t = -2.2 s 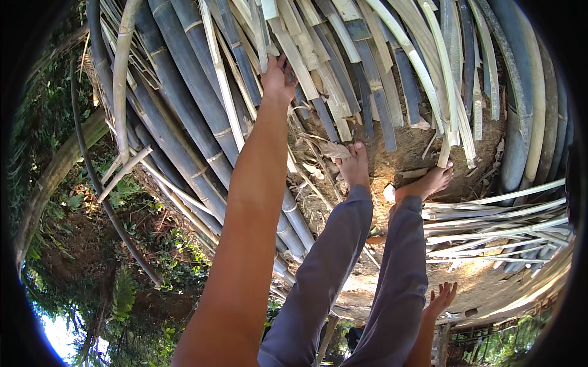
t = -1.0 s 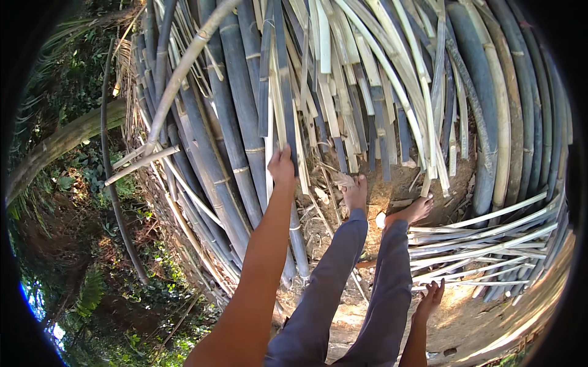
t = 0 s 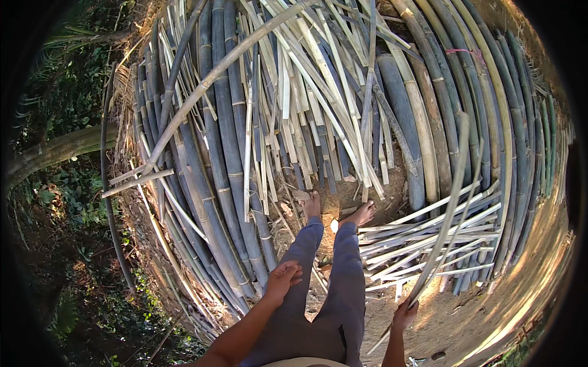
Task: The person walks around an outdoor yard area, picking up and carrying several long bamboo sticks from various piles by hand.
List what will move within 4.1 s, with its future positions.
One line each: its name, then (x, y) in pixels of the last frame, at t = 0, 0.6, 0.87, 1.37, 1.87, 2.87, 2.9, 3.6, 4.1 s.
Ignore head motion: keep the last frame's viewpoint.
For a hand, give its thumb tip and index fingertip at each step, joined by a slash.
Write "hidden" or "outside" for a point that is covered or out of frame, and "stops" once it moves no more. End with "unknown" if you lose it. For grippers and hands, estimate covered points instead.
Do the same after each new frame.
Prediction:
small bunch of split bamboo strips: (450, 220) (432, 231) stops
split bamboo slat with dark skin: hidden hidden hidden hidden hidden (272, 131) (271, 133) (345, 207) (356, 212)
split bamboo slat with dark skin: hidden hidden hidden hidden hidden (231, 149) (227, 151) (308, 215) (318, 221)
left hand: (294, 267)/(297, 264) (304, 236)/(308, 234) (307, 232)/(306, 228) (306, 244)/(305, 238) (301, 239)/(300, 226) (312, 249)/(314, 241) (311, 251)/(313, 243) (315, 210)/(324, 209) (324, 218)/(327, 219)
right hand: (409, 298)/(406, 302) (415, 270)/(426, 278) (333, 209)/(337, 200) (287, 153)/(298, 149) (275, 145)/(282, 145) (236, 155)/(237, 156) (232, 158)/(232, 159) (338, 285)/(339, 282) (361, 289)/(359, 285)

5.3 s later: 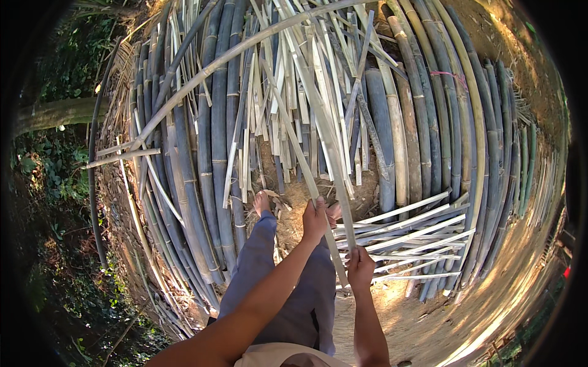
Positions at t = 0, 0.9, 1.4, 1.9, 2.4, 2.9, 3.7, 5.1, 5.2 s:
split bamboo slat with dark skin: (333, 156) (306, 110) (307, 111) (349, 102) (347, 110) (347, 110) (347, 110) hidden hidden
split bamboo slat with dark skin: (305, 170) (268, 100) hidden hidden hidden hidden hidden hidden hidden
short wide pale bamboo slat: (277, 84) (277, 84) (277, 84) (288, 78) (302, 85) stops
bundle of long split bamboo strips: hidden hidden hidden hidden (271, 71) (273, 62) (264, 65) (269, 147) (268, 148)
left hand: (320, 197)/(325, 206) (278, 146)/(273, 144) (263, 110)/(262, 111) (293, 102)/(285, 102) (283, 100)/(271, 98) (282, 89)/(266, 87) (266, 95)/(258, 100) (272, 208)/(276, 210) (271, 209)/(274, 210)
right hand: (355, 249)/(353, 248) (360, 263)/(372, 266) (293, 154)/(303, 151) (339, 170)/(353, 164) (280, 204)/(289, 198) (297, 192)/(304, 187) (296, 186)/(302, 181) (284, 184)/(288, 181) (279, 176)/(285, 171)

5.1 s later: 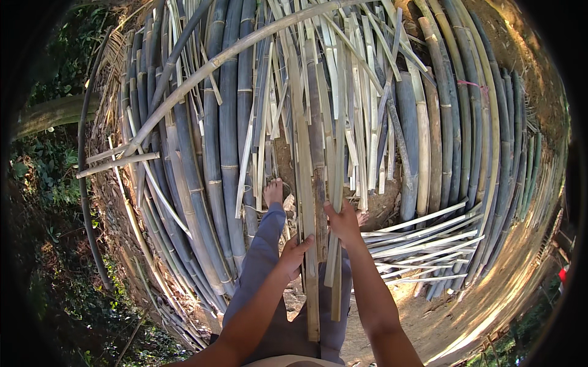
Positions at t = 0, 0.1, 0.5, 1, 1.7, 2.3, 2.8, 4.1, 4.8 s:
bundle of long split bamboo strips: (316, 170) (317, 172) (317, 178) (322, 187) (322, 184) (329, 192) (331, 196) (322, 194) (313, 210)
left hand: (313, 236)/(315, 235) (312, 237)/(314, 235) (310, 237)/(311, 240) (286, 232)/(295, 235) (315, 231)/(319, 235) (329, 228)/(337, 233) (343, 234)/(344, 235) (323, 246)/(321, 243) (257, 252)/(274, 240)
right hand: (325, 206)/(328, 202) (321, 200)/(325, 191) (325, 234)/(325, 225) (338, 234)/(334, 232) (333, 244)/(333, 235) (329, 258)/(347, 235) (366, 243)/(356, 235) (340, 235)/(339, 232) (366, 245)/(351, 241)

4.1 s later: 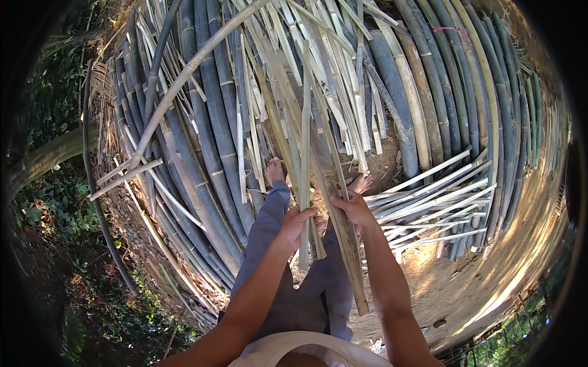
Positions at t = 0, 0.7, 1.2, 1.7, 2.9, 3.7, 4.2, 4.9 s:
bundle of long split bamboo strips: (311, 161) (304, 177) (306, 177) (315, 195) (436, 198) (429, 186) stops
thin pale bamboo strip: hidden hidden hidden hidden (451, 234) (451, 234) (451, 234) (398, 244)
left hand: (315, 209)/(314, 207) (250, 223)/(267, 210) (275, 226)/(279, 216) (326, 268)/(319, 257) (411, 257)/(406, 236) (366, 208)/(363, 195) (304, 183)/(300, 176) (346, 185)/(335, 176)
right hand: (330, 196)/(331, 194) (356, 201)/(342, 199) (349, 202)/(328, 203) (357, 264)/(358, 251) (423, 237)/(430, 241) (367, 246)/(370, 243) (366, 274)/(366, 274) (382, 260)/(384, 259)

